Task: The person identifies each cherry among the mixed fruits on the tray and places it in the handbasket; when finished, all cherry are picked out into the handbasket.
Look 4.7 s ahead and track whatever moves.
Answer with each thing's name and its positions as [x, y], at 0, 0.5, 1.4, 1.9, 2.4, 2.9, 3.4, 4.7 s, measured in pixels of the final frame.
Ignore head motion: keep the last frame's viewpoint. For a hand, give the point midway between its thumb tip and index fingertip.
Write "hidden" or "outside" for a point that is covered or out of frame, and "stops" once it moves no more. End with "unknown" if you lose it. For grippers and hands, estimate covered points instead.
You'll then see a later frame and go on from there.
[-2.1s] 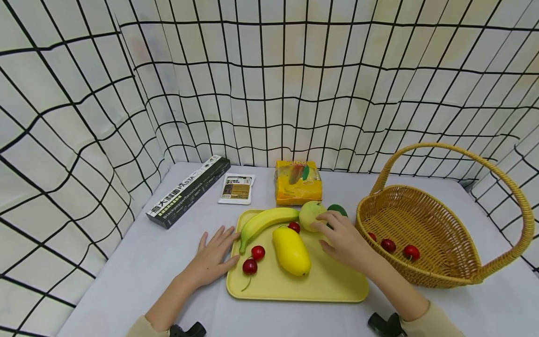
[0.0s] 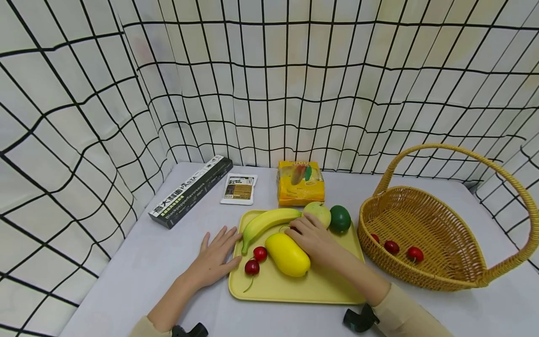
dark red cherry: [297, 230] [299, 232] [308, 243] [314, 249] [321, 247] [324, 248] [328, 250] [351, 229]
right hand: [281, 234] [282, 235] [286, 242] [297, 245] [307, 245] [312, 247] [315, 249] [338, 229]

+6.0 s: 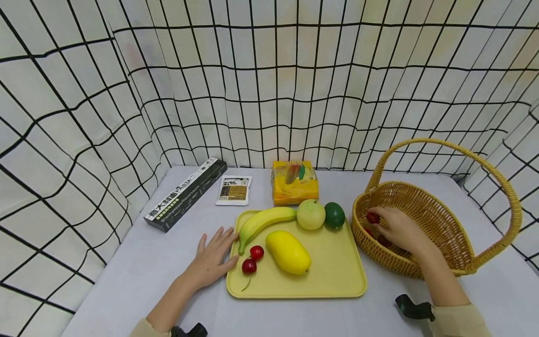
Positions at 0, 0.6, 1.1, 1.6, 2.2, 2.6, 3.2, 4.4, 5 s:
dark red cherry: [372, 217] [374, 224] [374, 227] [373, 228] [372, 229] hidden hidden [374, 230] [374, 230]
right hand: [361, 217] [361, 224] [360, 226] [360, 225] [359, 220] [349, 216] [317, 226] [263, 253] [244, 263]

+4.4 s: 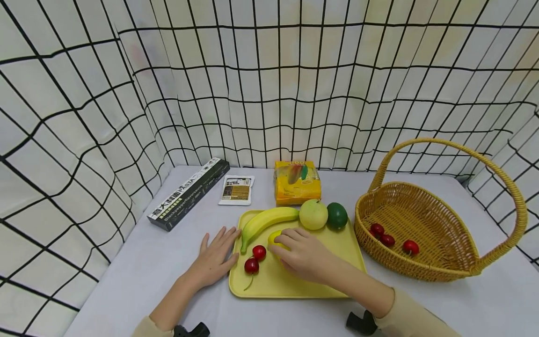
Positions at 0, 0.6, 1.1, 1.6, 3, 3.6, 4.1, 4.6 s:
dark red cherry with stem: [251, 267] [251, 267] [249, 270] [252, 271] [253, 272] [258, 271] [277, 258] [301, 246]
right hand: [265, 252] [246, 263] [240, 268] [242, 271] [242, 272] [247, 270] [266, 259] [290, 246]

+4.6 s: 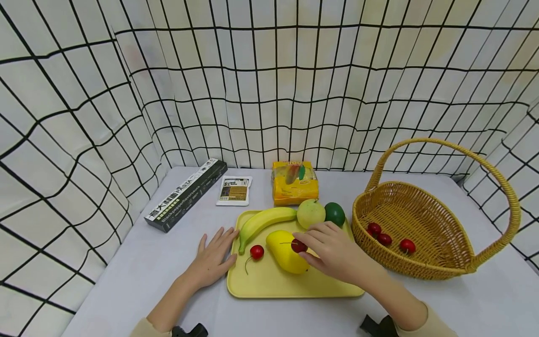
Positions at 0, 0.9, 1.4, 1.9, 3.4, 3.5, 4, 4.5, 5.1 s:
dark red cherry with stem: [299, 245] [351, 221] [365, 213] [363, 215] [365, 222] [365, 222] [366, 223] hidden hidden
right hand: [288, 246] [336, 221] [352, 214] [350, 215] [350, 223] [350, 224] [350, 221] [352, 217] [352, 209]

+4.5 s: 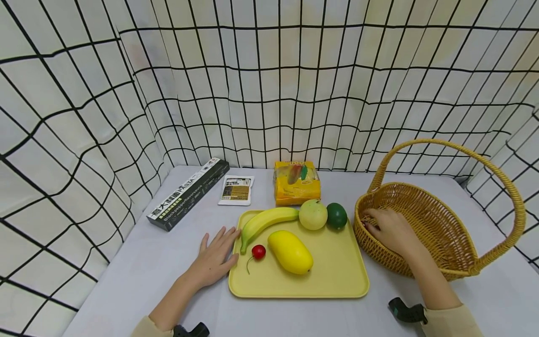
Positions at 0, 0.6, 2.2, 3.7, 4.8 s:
bright red cherry: [259, 252] [259, 252] [259, 252] [257, 252] [258, 264]
right hand: [354, 218] [354, 210] [296, 232] [250, 254] [248, 260]

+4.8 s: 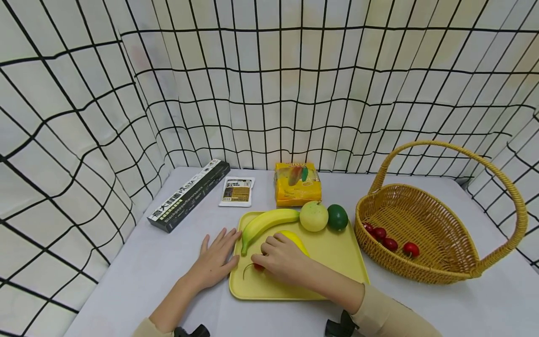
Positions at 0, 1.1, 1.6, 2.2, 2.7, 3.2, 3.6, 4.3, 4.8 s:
bright red cherry: [259, 266] [256, 262] [267, 250] [293, 233] [323, 224] [353, 221] [371, 221] [378, 228] [378, 230]
right hand: [249, 262] [247, 262] [258, 250] [283, 234] [312, 224] [341, 221] [359, 222] [366, 229] [365, 232]

